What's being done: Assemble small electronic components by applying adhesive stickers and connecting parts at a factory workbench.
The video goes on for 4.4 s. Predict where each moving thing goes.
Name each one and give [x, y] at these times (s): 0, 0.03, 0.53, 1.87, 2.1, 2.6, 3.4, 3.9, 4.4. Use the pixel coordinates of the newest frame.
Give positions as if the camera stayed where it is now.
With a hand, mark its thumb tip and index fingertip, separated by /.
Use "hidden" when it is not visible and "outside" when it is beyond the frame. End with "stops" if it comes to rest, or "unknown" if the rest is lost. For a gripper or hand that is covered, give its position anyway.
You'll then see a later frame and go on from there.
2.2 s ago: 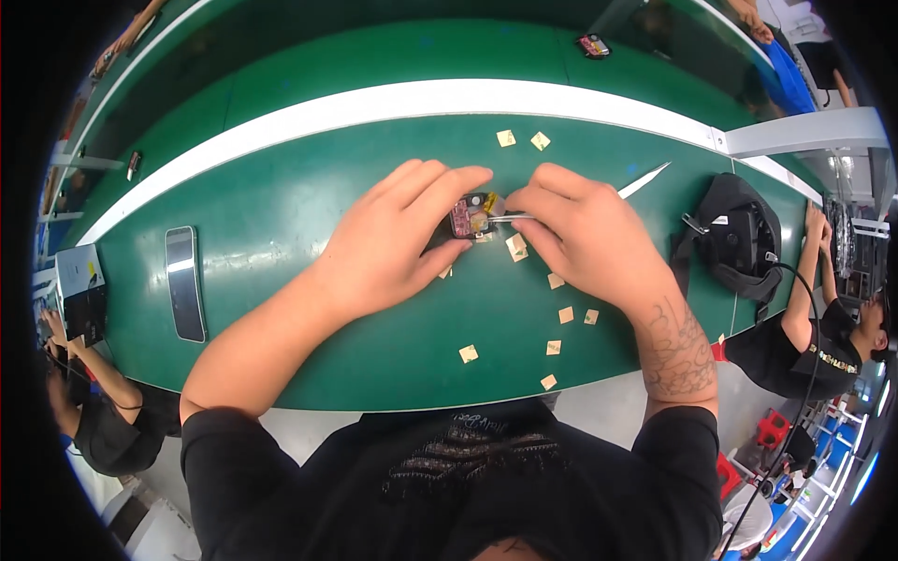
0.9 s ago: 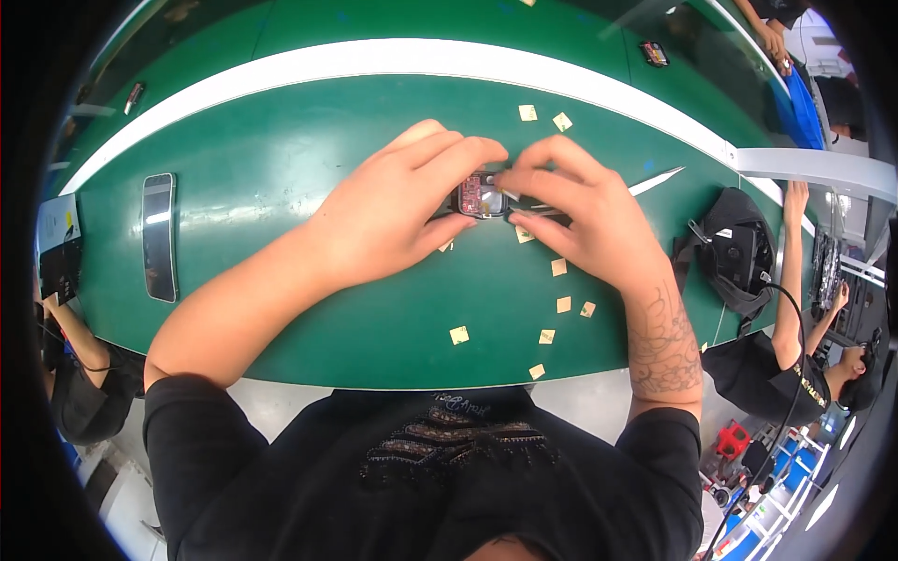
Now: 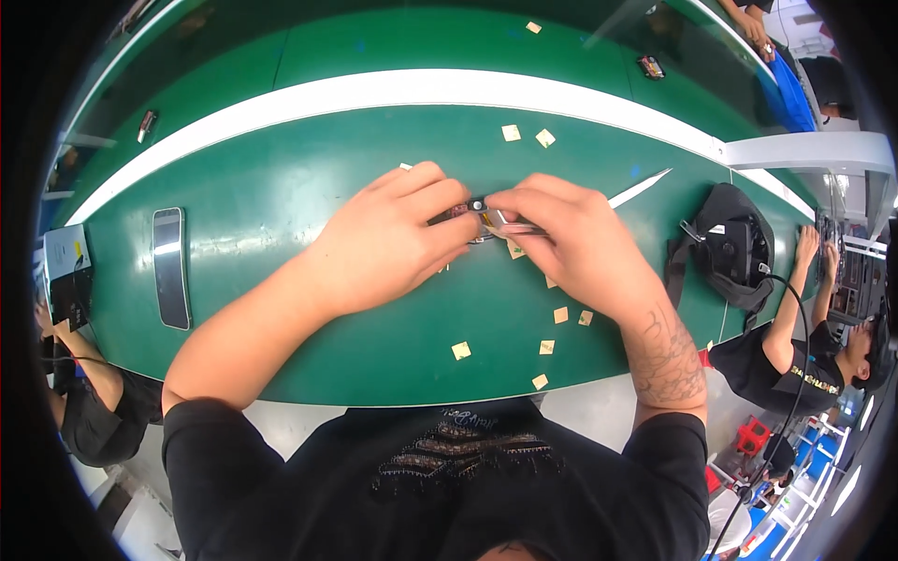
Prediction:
open black smartwatch case: [477, 219] [477, 217] [469, 225] [462, 222] [463, 222] [456, 225] [465, 222] [495, 207] [501, 224]
metal tweezers: [525, 230] [523, 229] [522, 217] [520, 209] [521, 209] [515, 196] [594, 141] hidden hidden
small yellow sticker backing: hidden hidden hidden hidden hidden [477, 184] [573, 112] [534, 140] [515, 127]
left hand: [451, 246]/[473, 223] [451, 246]/[472, 222] [450, 243]/[466, 208] [455, 245]/[465, 202] [455, 245]/[467, 200] [453, 242]/[466, 189] [449, 239]/[475, 174] [447, 244]/[479, 218] [450, 221]/[476, 186]
right hand: [513, 231]/[496, 202] [509, 231]/[494, 203] [492, 223]/[483, 199] [488, 226]/[479, 200] [490, 223]/[482, 203] [493, 211]/[481, 200] [540, 162]/[532, 135] [545, 152]/[539, 150] [524, 172]/[530, 171]

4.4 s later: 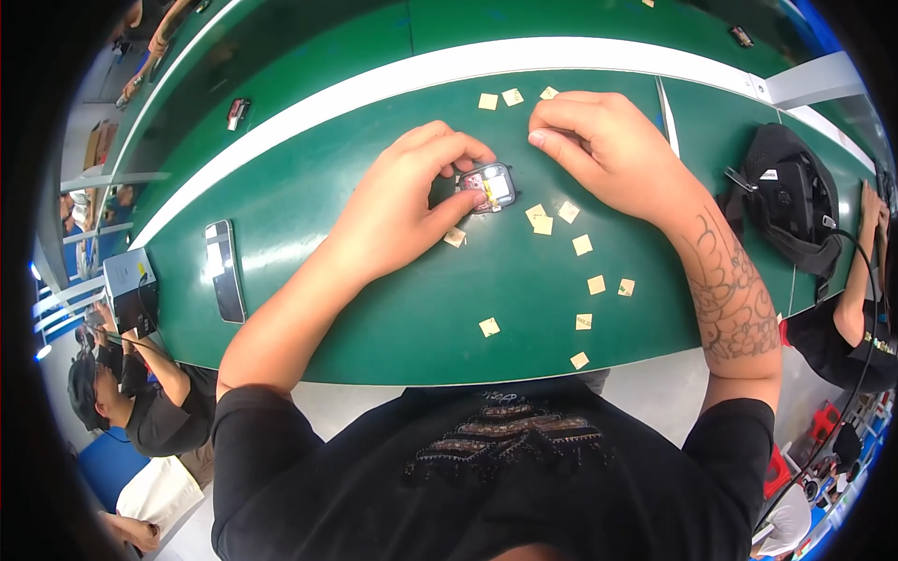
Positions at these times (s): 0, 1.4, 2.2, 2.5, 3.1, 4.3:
open black smartwatch case: [487, 188] [366, 7] stops
open black smartwatch case: [237, 112] [254, 89] [456, 165] [453, 172] [470, 156] [482, 189]
metal tweezers: hidden hidden hidden hidden [540, 103] [528, 180]
left hand: [470, 198]/[488, 160] [262, 98]/[253, 64] [438, 194]/[482, 139] [444, 191]/[472, 144] [457, 176]/[475, 124] [468, 207]/[494, 175]
right hand: [533, 137]/[543, 135] [533, 119]/[526, 118] [567, 119]/[551, 118] [546, 132]/[536, 128] [548, 118]/[531, 111] [539, 187]/[536, 178]

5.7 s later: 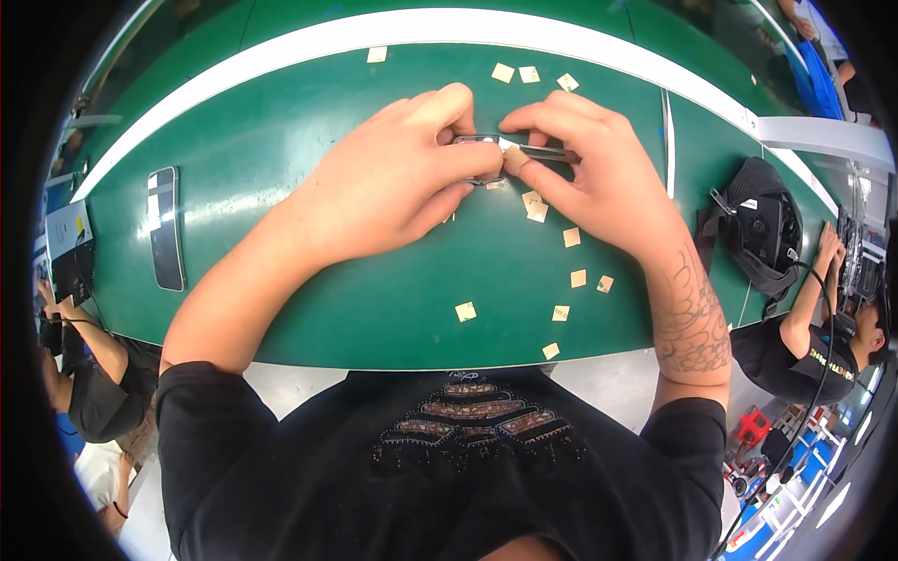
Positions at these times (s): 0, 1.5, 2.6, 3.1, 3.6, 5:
metal tweezers: [547, 151] [552, 91] [545, 90] [550, 91] stops
left hand: [458, 182]/[478, 172] [454, 166]/[479, 130] [450, 169]/[478, 141] [451, 170]/[469, 139] [456, 172]/[477, 137] [451, 183]/[481, 154]
right hand: [518, 164]/[515, 135] [512, 158]/[507, 132] [505, 152]/[496, 128] [506, 157]/[499, 132] [513, 151]/[503, 135] [519, 153]/[495, 134]

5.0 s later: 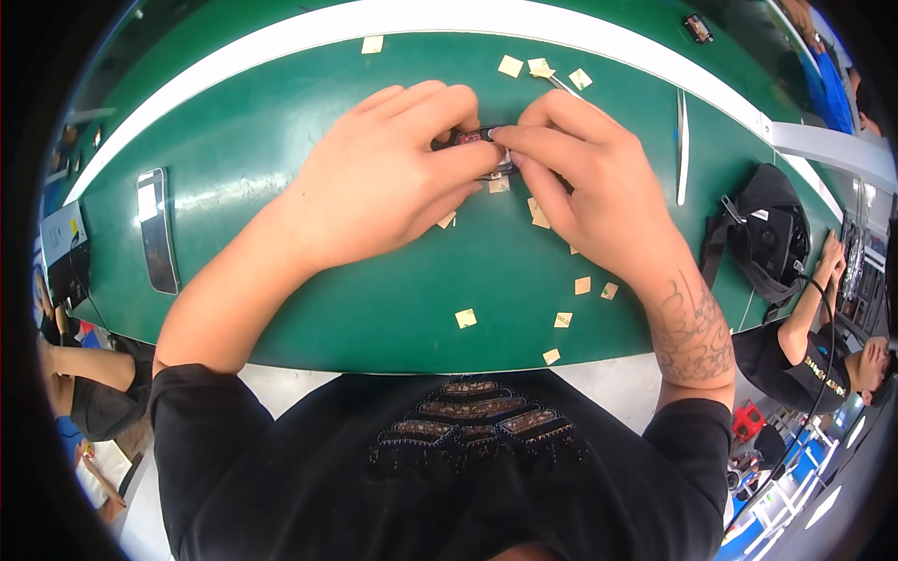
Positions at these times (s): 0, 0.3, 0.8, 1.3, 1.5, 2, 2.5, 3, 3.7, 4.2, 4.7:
open black smartwatch case: [485, 150] [500, 151] [489, 146] [491, 138] [502, 132] [456, 147] [448, 163] [446, 209] [529, 249] [524, 216] [538, 165]
metal tweezers: [568, 91] [609, 120] stops
left hand: [453, 183]/[486, 154] [457, 176]/[497, 134] [470, 163]/[485, 120] [466, 152]/[482, 105] [473, 147]/[491, 98] [446, 151]/[459, 113] [418, 144]/[445, 129] [426, 230]/[439, 218] [462, 265]/[474, 279] [452, 243]/[472, 242] [472, 192]/[488, 186]
right hand: [526, 153]/[502, 133] [518, 159]/[505, 130] [506, 159]/[499, 134] [503, 155]/[495, 130] [513, 144]/[502, 120] [497, 162]/[481, 125] [517, 173]/[500, 132] [515, 200]/[504, 170] [539, 233]/[540, 219] [539, 193]/[531, 186] [561, 157]/[545, 141]

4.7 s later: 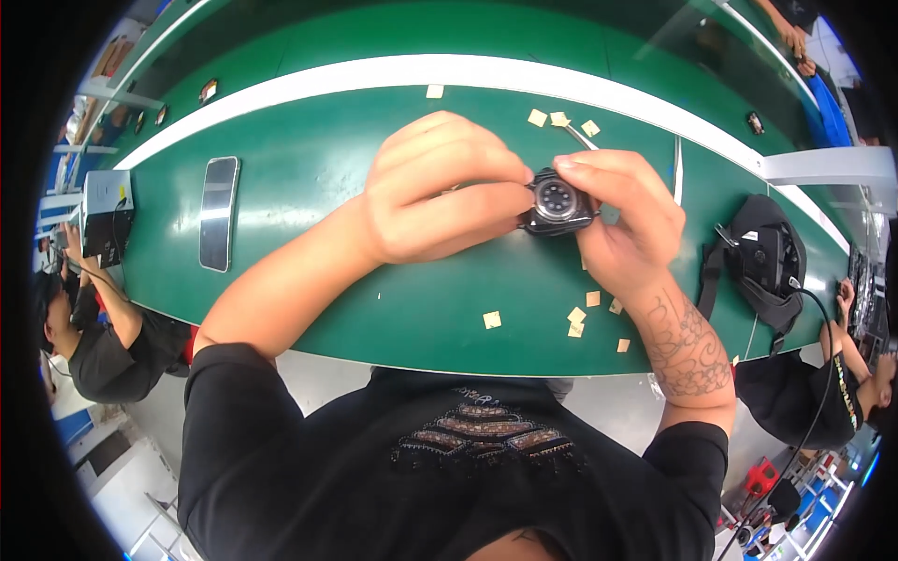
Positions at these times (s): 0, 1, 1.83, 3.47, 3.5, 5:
open black smartwatch case: [558, 202] [543, 150] hidden [644, 35] stops
open black smartwatch case: [209, 91] [209, 91] [209, 91] [209, 91] [209, 91] [433, 45]
left hand: [507, 206]/[521, 192] [512, 155]/[513, 137] [456, 8]/outside [464, 41]/[479, 19] [466, 41]/[480, 19] [398, 88]/[415, 59]
right hand: [574, 184]/[560, 165] [563, 180]/[559, 141] [683, 395]/[648, 305] [621, 358]/[627, 324] [640, 370]/[648, 339] [589, 139]/[586, 131]

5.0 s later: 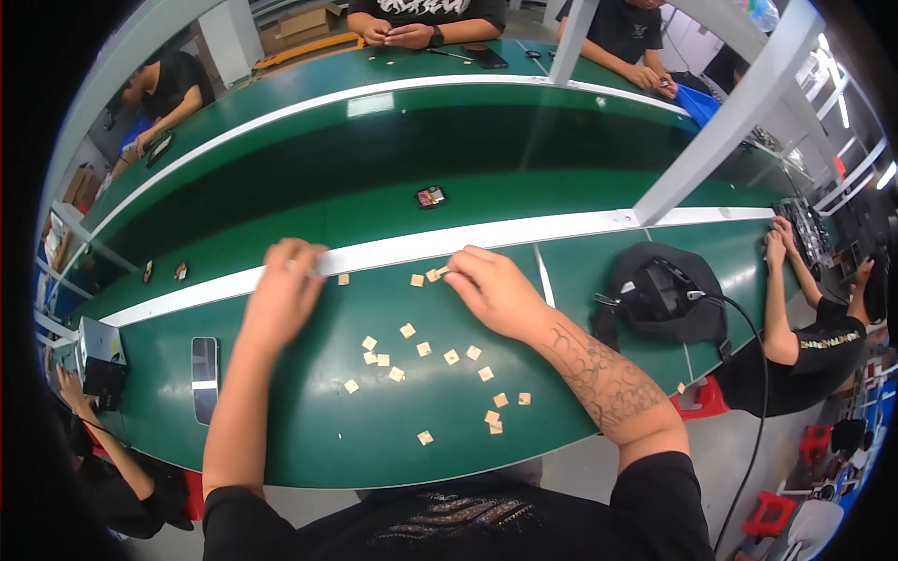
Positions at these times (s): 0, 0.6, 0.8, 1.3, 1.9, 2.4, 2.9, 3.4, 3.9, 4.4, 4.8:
open black smartwatch case: [306, 266] [384, 315] [391, 313] [406, 322] [410, 326] [410, 327] [409, 332] [406, 328] [408, 336] [378, 334] [380, 335]
metal tweezers: [446, 271] [445, 270] [439, 287] [429, 320] [442, 322] [430, 322] [438, 324] [430, 327] [430, 333] [469, 313] [499, 298]
left hand: [311, 279]/[317, 254] [378, 345]/[383, 299] [384, 335]/[384, 298] [400, 344]/[401, 307] [401, 345]/[407, 308] [401, 348]/[408, 308] [401, 354]/[407, 312] [401, 349]/[405, 310] [399, 356]/[401, 317] [370, 352]/[373, 335] [377, 357]/[382, 334]
right hand: [452, 279]/[448, 273] [450, 275]/[445, 271] [446, 289]/[430, 284] [442, 323]/[430, 315] [440, 327]/[430, 319] [442, 323]/[433, 316] [438, 330]/[427, 321] [447, 331]/[438, 320] [439, 333]/[430, 326] [422, 314]/[414, 309] [430, 316]/[419, 297]

